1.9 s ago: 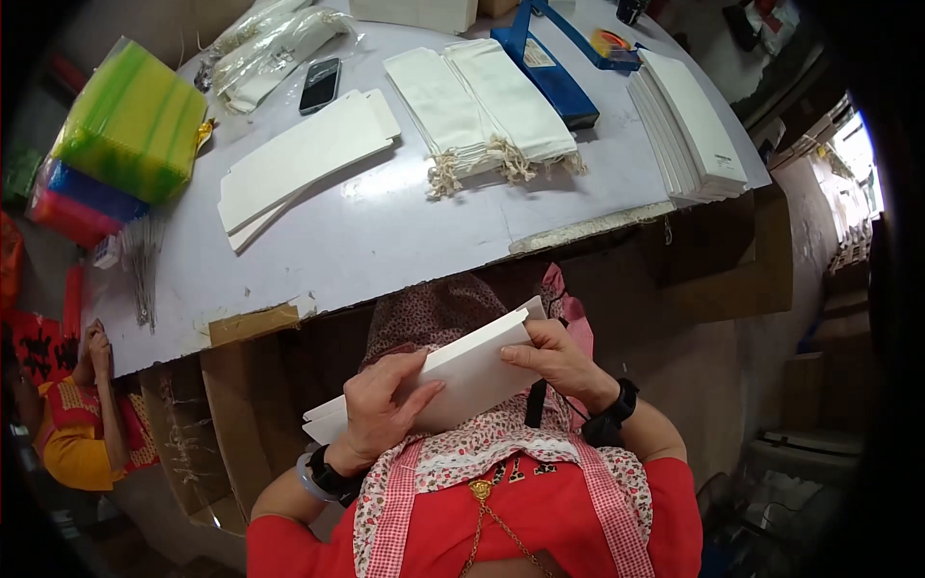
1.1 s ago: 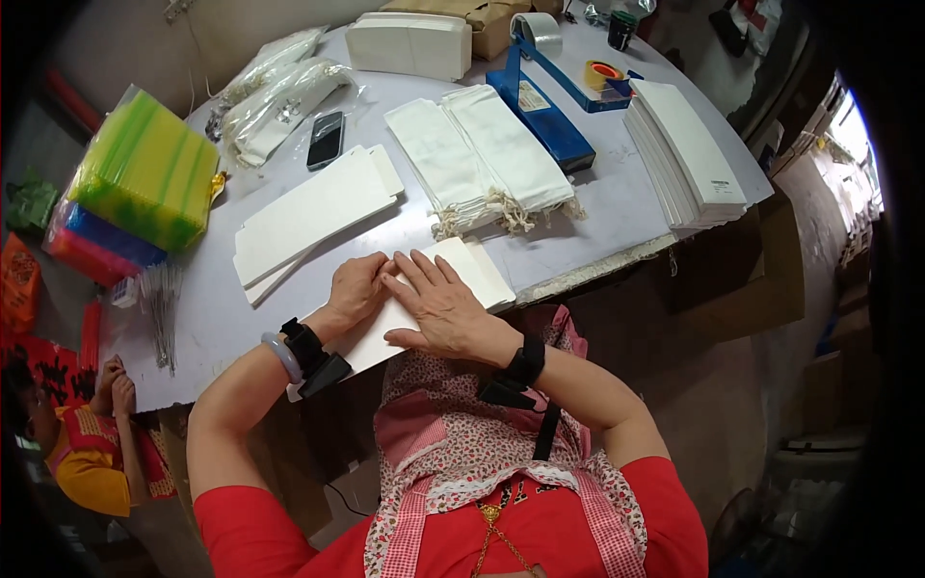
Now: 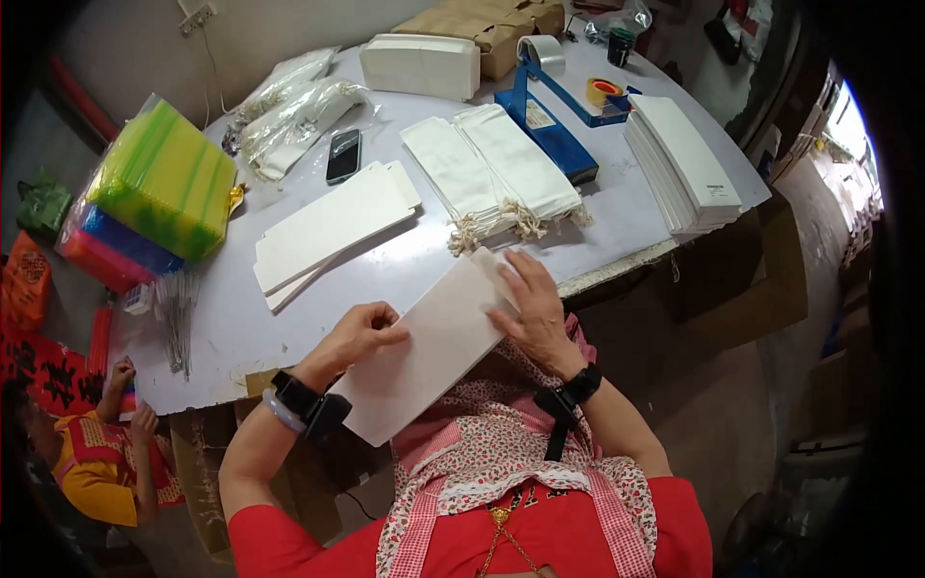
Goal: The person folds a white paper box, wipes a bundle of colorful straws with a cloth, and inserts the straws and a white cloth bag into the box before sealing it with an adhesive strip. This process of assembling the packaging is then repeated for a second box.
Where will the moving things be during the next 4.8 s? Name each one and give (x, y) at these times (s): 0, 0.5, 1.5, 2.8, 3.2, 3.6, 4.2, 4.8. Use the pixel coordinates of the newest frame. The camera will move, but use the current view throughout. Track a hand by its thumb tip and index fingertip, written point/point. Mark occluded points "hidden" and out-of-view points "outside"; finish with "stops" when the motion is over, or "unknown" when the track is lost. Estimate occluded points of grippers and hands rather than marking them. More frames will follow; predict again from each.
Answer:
white paper box: (429, 344) (357, 225) (377, 234) (398, 261) (392, 251) (395, 252) (393, 256) (400, 270)
left hand: (404, 334)/(398, 329) (296, 264)/(271, 243) (295, 230)/(278, 211) (334, 238)/(332, 216) (321, 242)/(319, 220) (322, 243)/(320, 224) (325, 251)/(323, 230) (347, 283)/(338, 260)
right hand: (490, 309)/(498, 262) (440, 192)/(445, 109) (441, 171)/(425, 132) (446, 195)/(446, 183) (462, 172)/(435, 176) (466, 169)/(433, 176) (438, 196)/(444, 185) (466, 232)/(459, 207)

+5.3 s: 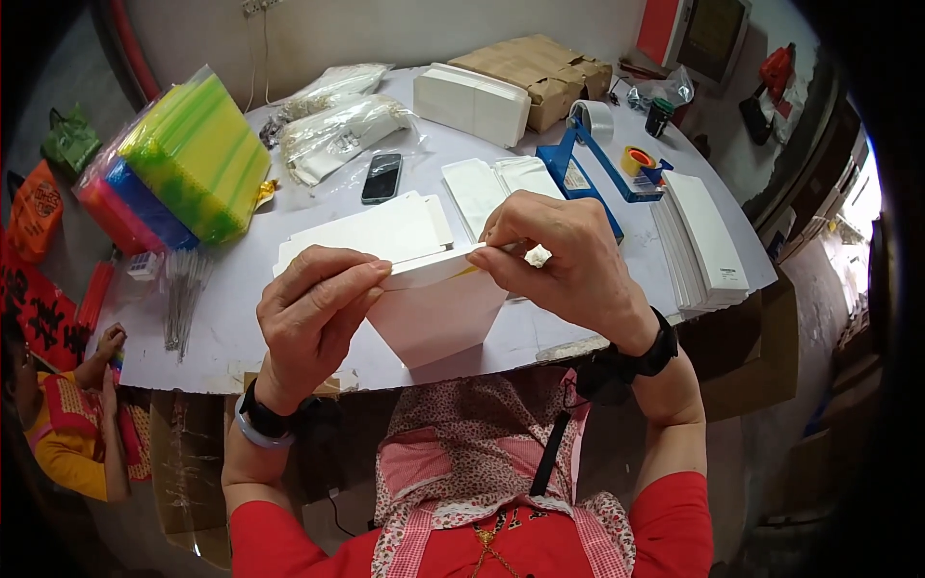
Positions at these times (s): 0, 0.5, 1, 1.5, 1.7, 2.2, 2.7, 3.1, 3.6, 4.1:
white paper box: (439, 308) (431, 313) (434, 314) (439, 312) (445, 312) (465, 310) (460, 314) (464, 312) (450, 305) (436, 322)
piece of clear tape: hidden hidden hidden hidden hidden hidden (626, 176) (644, 199) (564, 268) (433, 272)
left hand: (384, 291)/(384, 263) (383, 294)/(387, 271) (385, 304)/(386, 279) (374, 296)/(373, 277) (393, 304)/(386, 287) (409, 277)/(399, 272) (390, 270)/(379, 267) (396, 266)/(388, 262) (395, 271)/(410, 256) (387, 282)/(407, 255)
right hand: (482, 260)/(509, 254) (449, 279)/(469, 254) (486, 284)/(478, 256) (505, 271)/(510, 258) (506, 287)/(513, 273) (642, 163)/(648, 155) (630, 163)/(632, 174) (641, 200)/(642, 214) (570, 273)/(581, 264) (454, 279)/(468, 249)

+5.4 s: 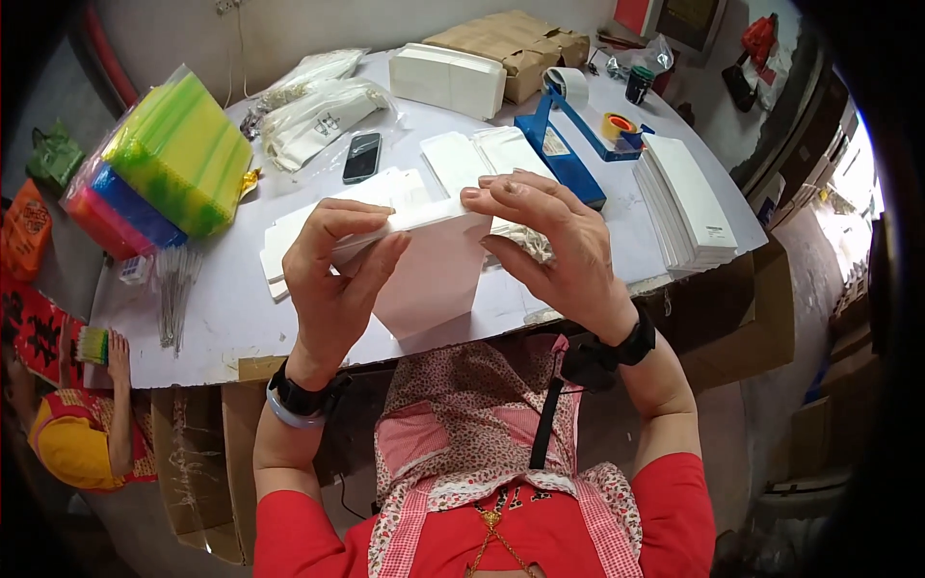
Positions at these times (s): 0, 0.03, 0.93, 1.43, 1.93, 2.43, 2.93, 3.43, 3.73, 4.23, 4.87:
white paper box: (428, 266) (429, 265) (421, 275) (430, 270) (378, 282) (386, 310) stops
pack of colorful straws: hidden hidden hidden hidden (141, 308) (141, 308) (199, 300) (193, 288) (195, 254) (582, 253) (589, 336)
left hand: (403, 243)/(381, 228) (402, 240)/(380, 226) (379, 212)/(366, 193) (407, 249)/(396, 229) (246, 281)/(229, 261) (211, 275)/(210, 277) (167, 291)/(164, 293) (160, 289)/(148, 281) (168, 264)/(163, 251) (449, 191)/(448, 189) (422, 164)/(407, 150)
right hand: (486, 244)/(490, 174) (484, 243)/(491, 176) (423, 242)/(427, 192) (440, 252)/(440, 220) (384, 298)/(354, 268) (363, 362)/(342, 331) (472, 358)/(464, 336) (456, 352)/(451, 338) (460, 348)/(453, 327) (566, 287)/(555, 271) (599, 364)/(589, 358)

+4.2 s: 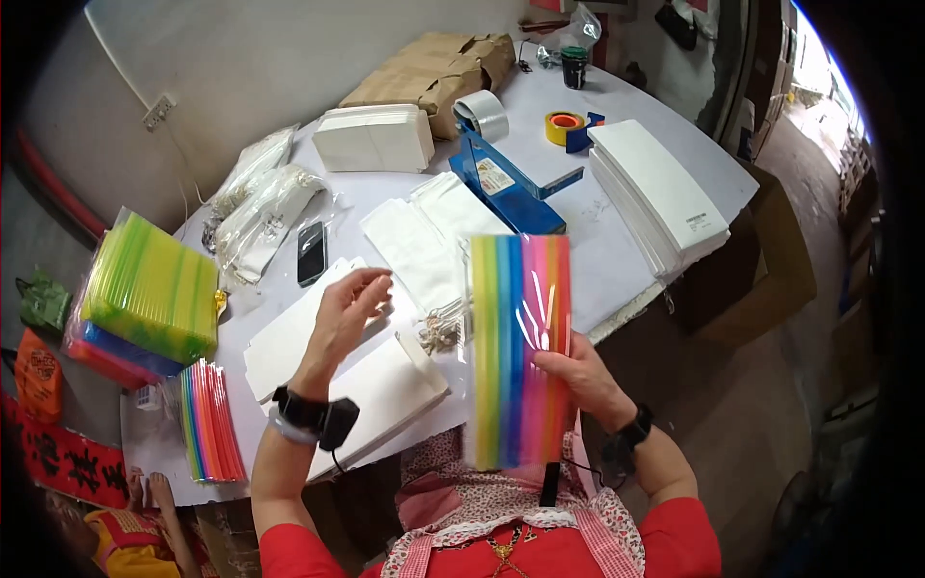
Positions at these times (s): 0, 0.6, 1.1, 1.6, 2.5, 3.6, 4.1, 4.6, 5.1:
pack of colorful straws: (517, 351) (576, 390) (599, 409) (679, 380) (598, 388) (632, 394) (612, 397) (462, 509) (427, 540)
white cloth drawstring bag: (412, 260) (412, 260) (412, 260) (412, 260) (415, 263) (430, 257) (459, 216) (334, 398) (368, 473)
left hand: (380, 286)/(384, 277) (369, 237)/(351, 226) (242, 207)/(243, 195) (78, 199)/(85, 200) (426, 202)/(418, 195) (418, 198)/(411, 187) (402, 179)/(405, 181) (293, 399)/(304, 381) (344, 475)/(351, 443)
right hand: (530, 359)/(518, 338) (595, 413)/(586, 403) (616, 420)/(616, 416) (703, 384)/(696, 360) (626, 417)/(612, 401) (595, 413)/(574, 400) (603, 416)/(586, 392) (501, 423)/(472, 398) (468, 461)/(461, 440)

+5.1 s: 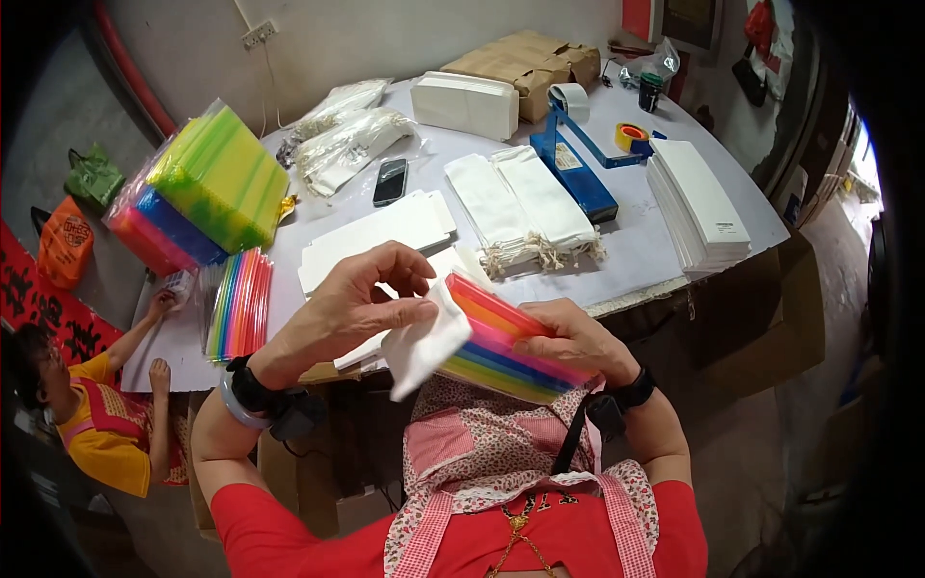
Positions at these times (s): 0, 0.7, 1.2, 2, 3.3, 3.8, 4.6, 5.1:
white paper box: (364, 347) (364, 347) (364, 347) (403, 279) (377, 252) (302, 276) (301, 266) (285, 260)
pack of colorful straws: (503, 344) (499, 369) (514, 351) (555, 279) (495, 127) (382, 201) (358, 236) hidden
white cloth drawstring bag: (428, 332) (437, 345) (457, 332) (494, 269) (596, 132) (452, 174) (341, 221) (353, 246)
left hand: (428, 299)/(433, 287) (444, 340)/(444, 330) (448, 338)/(440, 305) (394, 364)/(383, 295) (452, 229)/(447, 169) (379, 219)/(389, 184) (339, 228)/(335, 208) (335, 241)/(321, 229)
right hand: (517, 344)/(510, 331) (476, 345)/(493, 324) (487, 321)/(522, 322) (518, 255)/(549, 256) (498, 103)/(487, 58) (393, 217)/(398, 165) (382, 228)/(374, 201) (383, 239)/(387, 224)

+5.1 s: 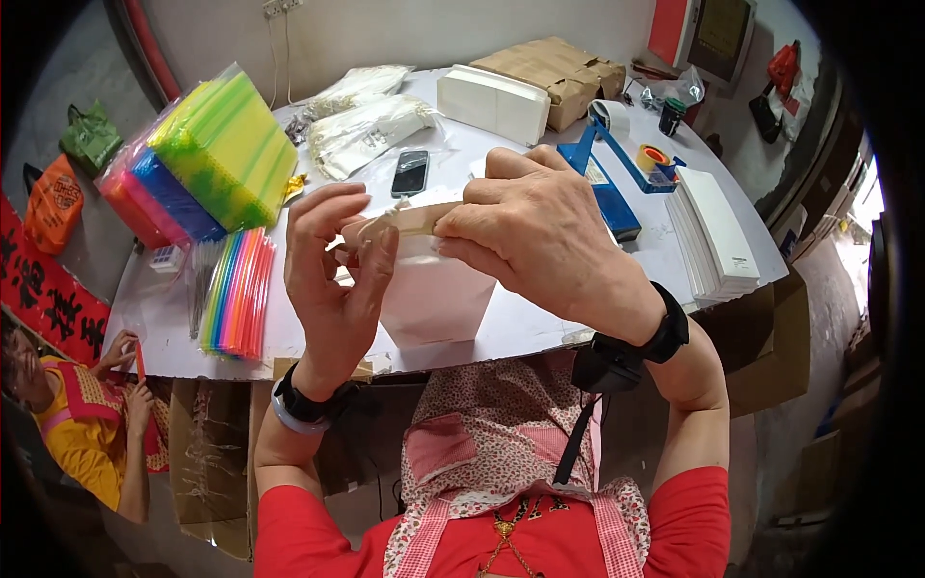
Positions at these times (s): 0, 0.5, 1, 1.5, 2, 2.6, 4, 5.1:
white paper box: (434, 286) (438, 292) (449, 286) (461, 291) (452, 295) (413, 305) (412, 288) (427, 287)
white cloth drawstring bag: (415, 249) (437, 237) (447, 233) hidden hidden (392, 271) hidden hidden
left hand: (392, 239)/(377, 224) (411, 276)/(421, 253) (420, 277)/(425, 254) (435, 273)/(435, 257) (434, 266)/(428, 256) (373, 291)/(331, 278) (364, 278)/(347, 267) (376, 292)/(365, 275)
right hand: (449, 244)/(455, 227) (473, 226)/(468, 177) (484, 207)/(463, 198) (472, 223)/(452, 219) (467, 233)/(449, 219) (457, 245)/(463, 236) (458, 246)/(456, 231) (470, 263)/(460, 243)

